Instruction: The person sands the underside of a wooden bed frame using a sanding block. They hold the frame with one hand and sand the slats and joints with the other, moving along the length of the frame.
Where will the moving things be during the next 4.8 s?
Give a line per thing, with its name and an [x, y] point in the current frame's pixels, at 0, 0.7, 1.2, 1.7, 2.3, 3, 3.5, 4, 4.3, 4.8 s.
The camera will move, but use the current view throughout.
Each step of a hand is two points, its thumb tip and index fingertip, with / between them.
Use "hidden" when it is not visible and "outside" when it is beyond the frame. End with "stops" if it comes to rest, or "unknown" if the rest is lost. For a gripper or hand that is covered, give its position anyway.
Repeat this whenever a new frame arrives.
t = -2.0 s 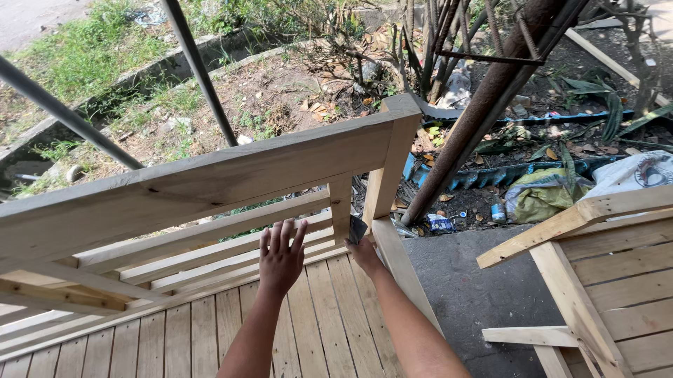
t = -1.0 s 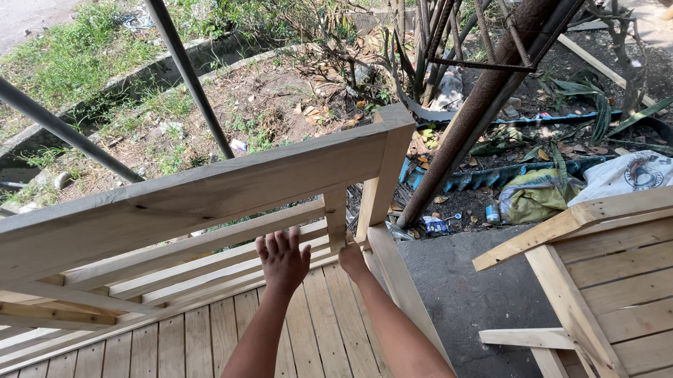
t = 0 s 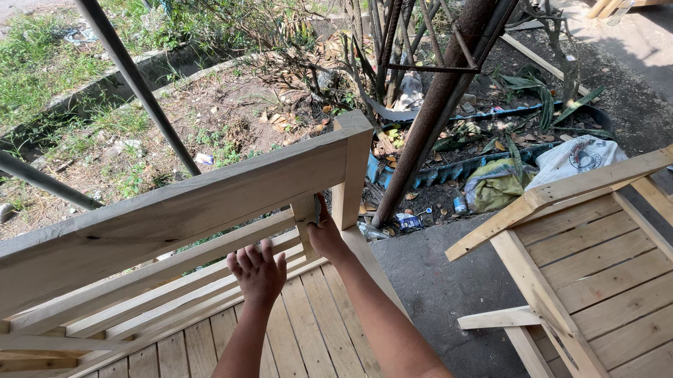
sandpaper sheet, dark with tan backing: [314, 211] [322, 232] [319, 230] [320, 216] [321, 237] [310, 209] [315, 225] [315, 230] [318, 232] [321, 248]
right hand: [314, 226]/[318, 190] [316, 237]/[317, 202] [313, 233]/[312, 204] [320, 227]/[323, 194] [313, 241]/[321, 207] [307, 235]/[322, 197] [311, 239]/[326, 199] [313, 224]/[329, 198] [305, 225]/[325, 195] [308, 242]/[321, 212]

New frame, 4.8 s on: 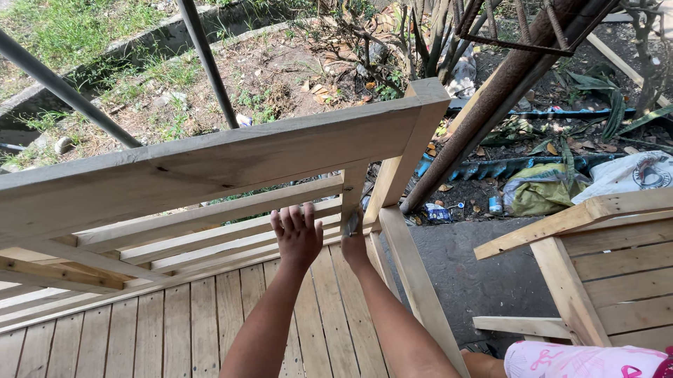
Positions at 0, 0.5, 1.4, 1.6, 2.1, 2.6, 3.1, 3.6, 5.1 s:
sandpaper sheet, dark with tan backing: [352, 223] [357, 214] [361, 223] [359, 218] [373, 188] [363, 191] [364, 212] [362, 215] [376, 194]
right hand: [341, 215]/[358, 187] [347, 205]/[360, 181] [347, 205]/[346, 199] [349, 209]/[346, 215] [359, 195]/[357, 192] [356, 195]/[368, 168] [354, 213]/[363, 185] [357, 215]/[359, 199] [365, 204]/[361, 193]

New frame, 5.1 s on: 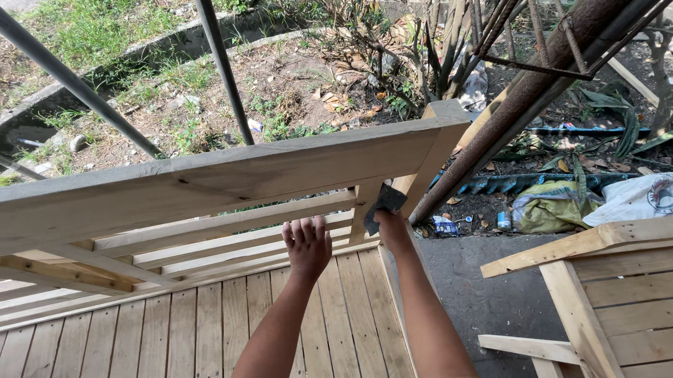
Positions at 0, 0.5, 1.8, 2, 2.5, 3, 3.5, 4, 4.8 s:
sandpaper sheet, dark with tan backing: [385, 206] [369, 200] [327, 241] [306, 214] [338, 187] [340, 183] [336, 211] [331, 202] [332, 186]
left hand: [325, 231]/[317, 216] [327, 231]/[320, 214] [314, 248]/[317, 239] [344, 219]/[339, 198] [355, 194]/[360, 179] [359, 201]/[359, 185] [362, 201]/[362, 187] [355, 210]/[351, 196] [358, 204]/[352, 191]
right hand: [373, 216]/[370, 204] [356, 212]/[378, 185] [370, 224]/[366, 210] [389, 180]/[372, 171] [391, 170]/[361, 172] [393, 170]/[364, 179] [388, 176]/[362, 182] [383, 172]/[356, 174] [378, 182]/[352, 192]

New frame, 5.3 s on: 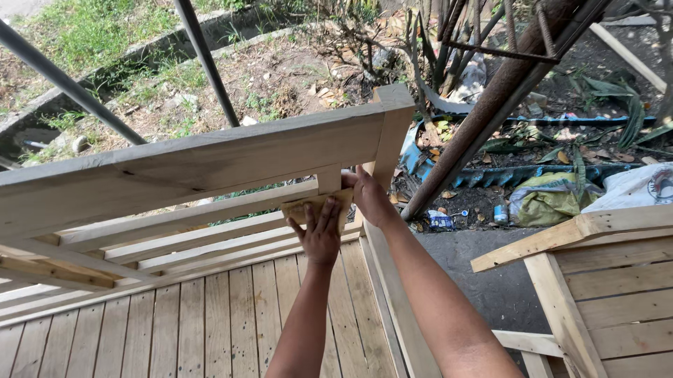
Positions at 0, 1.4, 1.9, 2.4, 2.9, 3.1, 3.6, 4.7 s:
sandpaper sheet, dark with tan backing: [316, 207] [326, 199] [309, 255] [308, 210] [313, 228] [314, 212] [314, 225] [319, 243]
left hand: [342, 204]/[340, 190] [329, 218]/[338, 203] [301, 268]/[299, 267] [344, 198]/[336, 195] [339, 212]/[336, 208] [336, 211]/[336, 210] [341, 221]/[338, 215] [342, 233]/[341, 230]
right hand: [359, 167]/[333, 176] [376, 173]/[347, 174] [372, 190]/[343, 193] [369, 174]/[334, 177] [369, 177]/[331, 189] [368, 176]/[330, 188] [355, 191]/[336, 201] [358, 206]/[343, 206]

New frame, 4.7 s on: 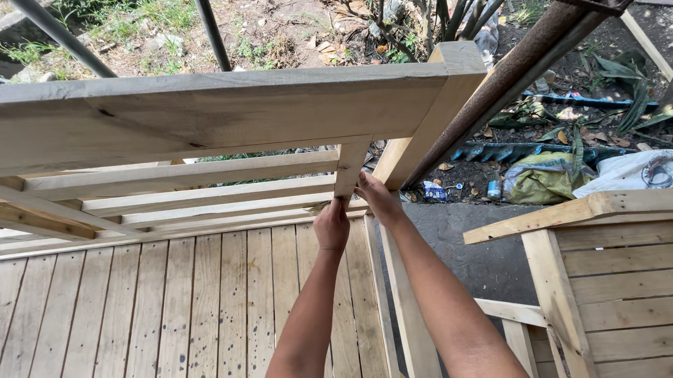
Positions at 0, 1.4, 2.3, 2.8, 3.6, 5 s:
sandpaper sheet, dark with tan backing: [318, 209] [321, 201] [319, 205] [325, 203] [324, 202] [321, 166]
left hand: [342, 200]/[341, 197] [346, 196]/[345, 191] [343, 193]/[343, 186] [346, 194]/[346, 193] [346, 188]/[345, 188] [345, 155]/[344, 157]
right hand: [363, 173]/[345, 172] [370, 169]/[336, 174] [365, 172]/[336, 174] [367, 173]/[336, 176] [366, 173]/[338, 175] [379, 144]/[339, 145]

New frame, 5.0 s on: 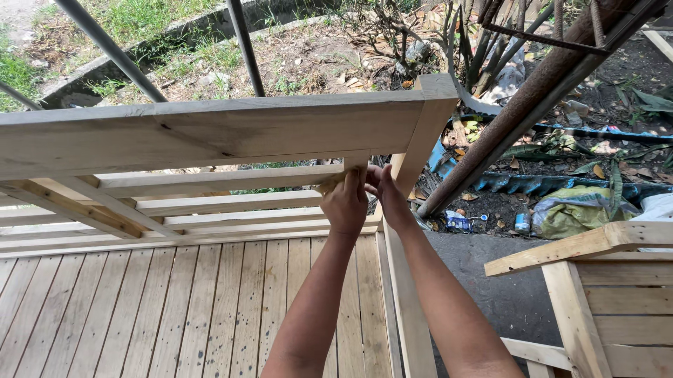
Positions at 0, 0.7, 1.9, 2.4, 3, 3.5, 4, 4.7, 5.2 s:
sandpaper sheet, dark with tan backing: [335, 182] [333, 158] [339, 229] [338, 238] [348, 229] hidden hidden [364, 223] [361, 223]
left hand: [359, 173]/[357, 174] [357, 157]/[353, 155] [362, 222]/[361, 220] [358, 226]/[357, 224] [365, 229]/[366, 230] [379, 220]/[371, 213] [377, 223]/[372, 217] [372, 230]/[365, 222] [368, 227]/[364, 223]
right hand: [391, 164]/[355, 165] [387, 164]/[362, 155] [383, 195]/[356, 196] [383, 196]/[353, 196] [384, 196]/[354, 198] [384, 195]/[354, 197] [386, 193]/[357, 195] [384, 251]/[385, 219] [388, 248]/[398, 214]

